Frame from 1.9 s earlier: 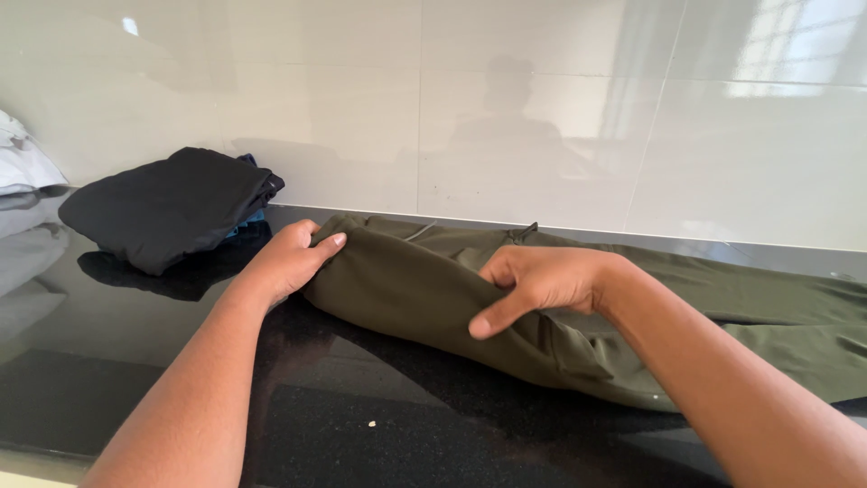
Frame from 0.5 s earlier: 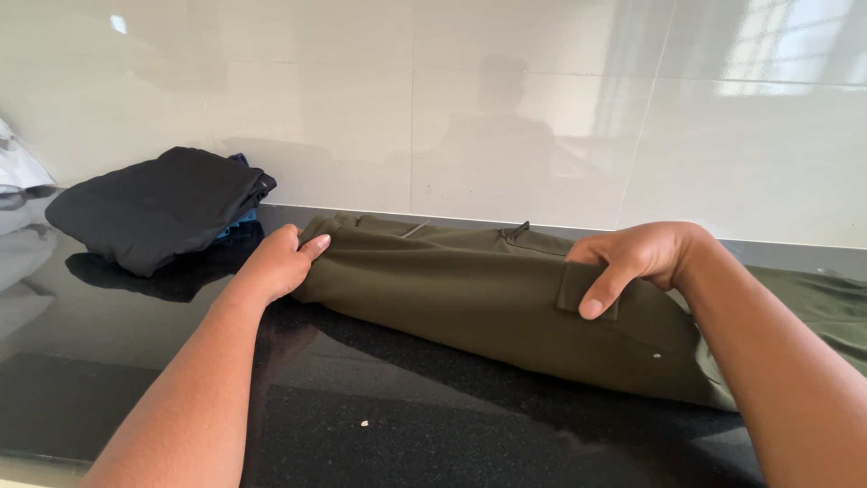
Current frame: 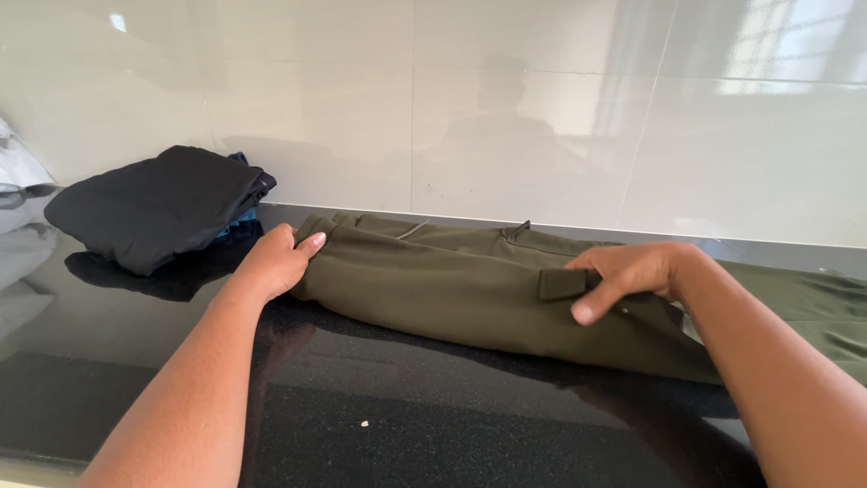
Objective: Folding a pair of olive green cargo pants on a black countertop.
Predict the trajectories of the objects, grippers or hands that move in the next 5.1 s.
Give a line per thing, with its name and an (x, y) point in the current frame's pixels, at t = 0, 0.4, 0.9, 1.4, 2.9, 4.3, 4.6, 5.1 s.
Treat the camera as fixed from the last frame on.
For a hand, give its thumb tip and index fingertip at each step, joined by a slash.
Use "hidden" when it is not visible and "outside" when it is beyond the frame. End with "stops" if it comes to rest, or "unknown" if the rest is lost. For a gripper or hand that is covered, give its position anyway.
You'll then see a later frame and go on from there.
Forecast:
olive green cargo pants: (610, 328) (608, 315) (591, 300) (588, 337) (599, 344) (587, 341) (583, 353) (576, 341)
left hand: (322, 235)/(296, 253) (324, 238)/(298, 248) (315, 243)/(303, 247) (295, 265)/(279, 265) (324, 257)/(317, 252) (298, 232)/(277, 218) (305, 228)/(285, 219) (382, 268)/(373, 252)
right hand: (577, 311)/(552, 303) (612, 290)/(574, 275) (583, 281)/(582, 276) (601, 310)/(607, 319) (609, 295)/(605, 301) (605, 288)/(616, 301) (602, 288)/(622, 307) (608, 293)/(617, 300)

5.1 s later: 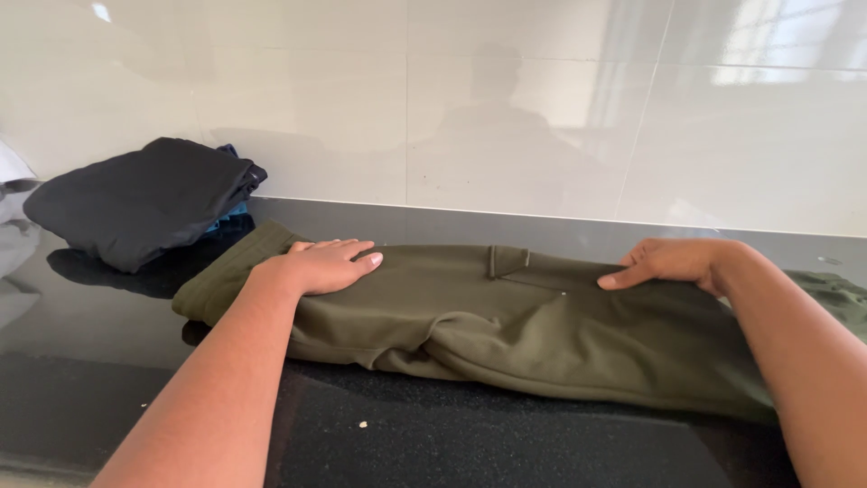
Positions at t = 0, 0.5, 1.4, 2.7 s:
left hand: (376, 261)/(367, 244) (405, 269)/(412, 218) (472, 255)/(483, 239) (498, 252)/(475, 243)
right hand: (604, 285)/(613, 292) (614, 298)/(622, 289) (608, 304)/(613, 297) (792, 348)/(785, 347)

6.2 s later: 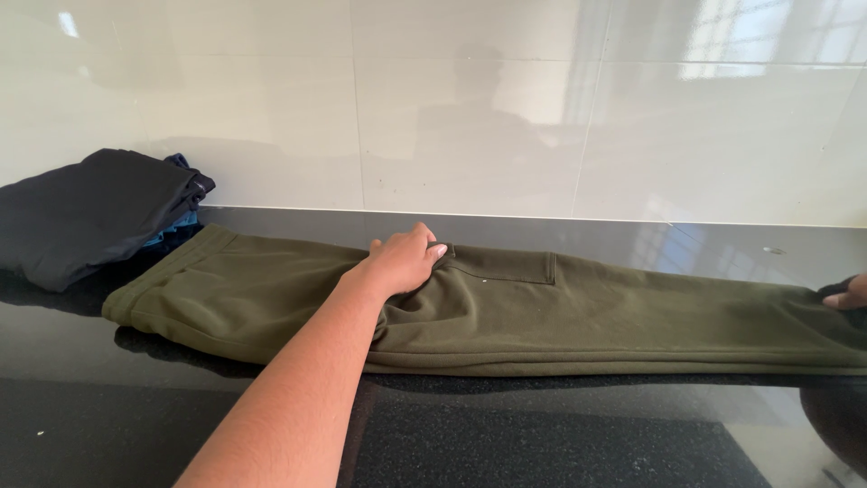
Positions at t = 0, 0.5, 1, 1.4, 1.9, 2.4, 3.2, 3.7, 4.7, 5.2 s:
olive green cargo pants: (501, 314) (500, 308) (500, 298) (500, 298) (500, 285) (494, 286) (468, 287) (463, 282) (497, 299) (497, 299)
left hand: (441, 246)/(427, 246) (437, 247)/(419, 255) (473, 242)/(461, 246) (579, 340)/(560, 296) (477, 327)/(519, 293) (457, 310)/(500, 294) (314, 299)/(320, 284) (298, 342)/(300, 338) (327, 360)/(281, 314) (498, 297)/(500, 276)

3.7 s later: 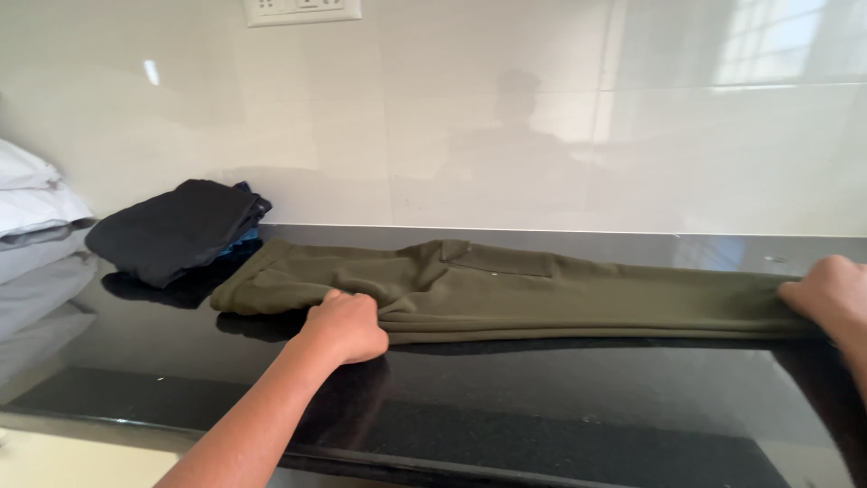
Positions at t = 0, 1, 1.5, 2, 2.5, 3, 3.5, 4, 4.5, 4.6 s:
olive green cargo pants: (505, 293) (536, 310) stops
left hand: (359, 345)/(359, 342) (385, 360)/(344, 320) (538, 309)/(541, 290) (531, 294)/(535, 275) (555, 311)/(542, 273) (554, 312)/(538, 273) (557, 311)/(542, 273) (547, 308)/(529, 269) (617, 330)/(625, 293) (622, 355)/(639, 319)
right hand: (791, 287)/(826, 293) (784, 311)/(841, 289) (734, 333)/(738, 293) (741, 340)/(742, 296) (652, 273)/(644, 257) (693, 307)/(707, 280) outside outside (790, 325)/(803, 272) (806, 340)/(792, 298)

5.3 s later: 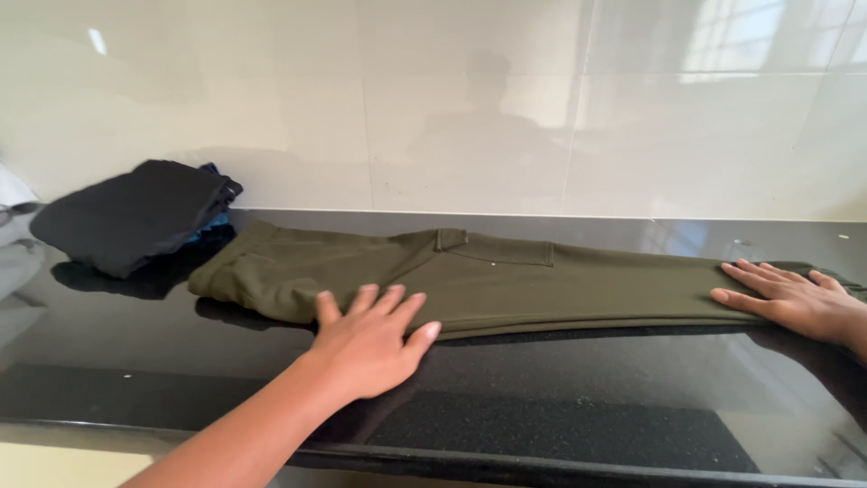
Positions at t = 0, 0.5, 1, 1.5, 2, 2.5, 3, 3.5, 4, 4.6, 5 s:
left hand: (439, 330)/(431, 297) (378, 309)/(330, 347) (312, 291)/(328, 298) (278, 278)/(273, 256) (325, 261)/(329, 255) (391, 271)/(408, 247) (396, 273)/(404, 250) (396, 275)/(403, 251) (395, 274)/(400, 251) (379, 262)/(371, 241) (365, 242)/(354, 216)
right hand: (740, 321)/(715, 295) (599, 257)/(595, 202) (336, 340)/(365, 288) (331, 355)/(345, 299) (325, 351)/(346, 299) (439, 271)/(464, 226) (455, 256)/(490, 218) (514, 257)/(524, 259) (504, 268)/(538, 251) (511, 264)/(565, 245) (502, 267)/(547, 244)

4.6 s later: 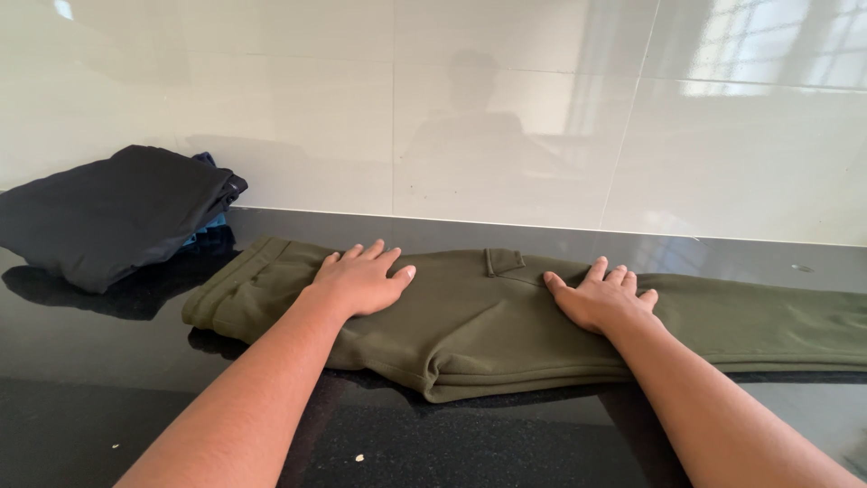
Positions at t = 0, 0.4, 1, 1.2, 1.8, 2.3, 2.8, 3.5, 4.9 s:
olive green cargo pants: (566, 321) (566, 321) (566, 321) (566, 321) (567, 321) (569, 320) (537, 318) (535, 323) (517, 284)
left hand: (408, 271)/(395, 246) (394, 248)/(379, 217) (377, 264)/(363, 245) (327, 248)/(307, 257) (297, 274)/(262, 264) (296, 277)/(262, 261) (242, 270)/(224, 259) (325, 178)/(318, 184) (405, 297)/(401, 277)
right hand: (550, 277)/(606, 258) (540, 281)/(586, 256) (524, 284)/(559, 258) (522, 283)/(558, 257) unknown

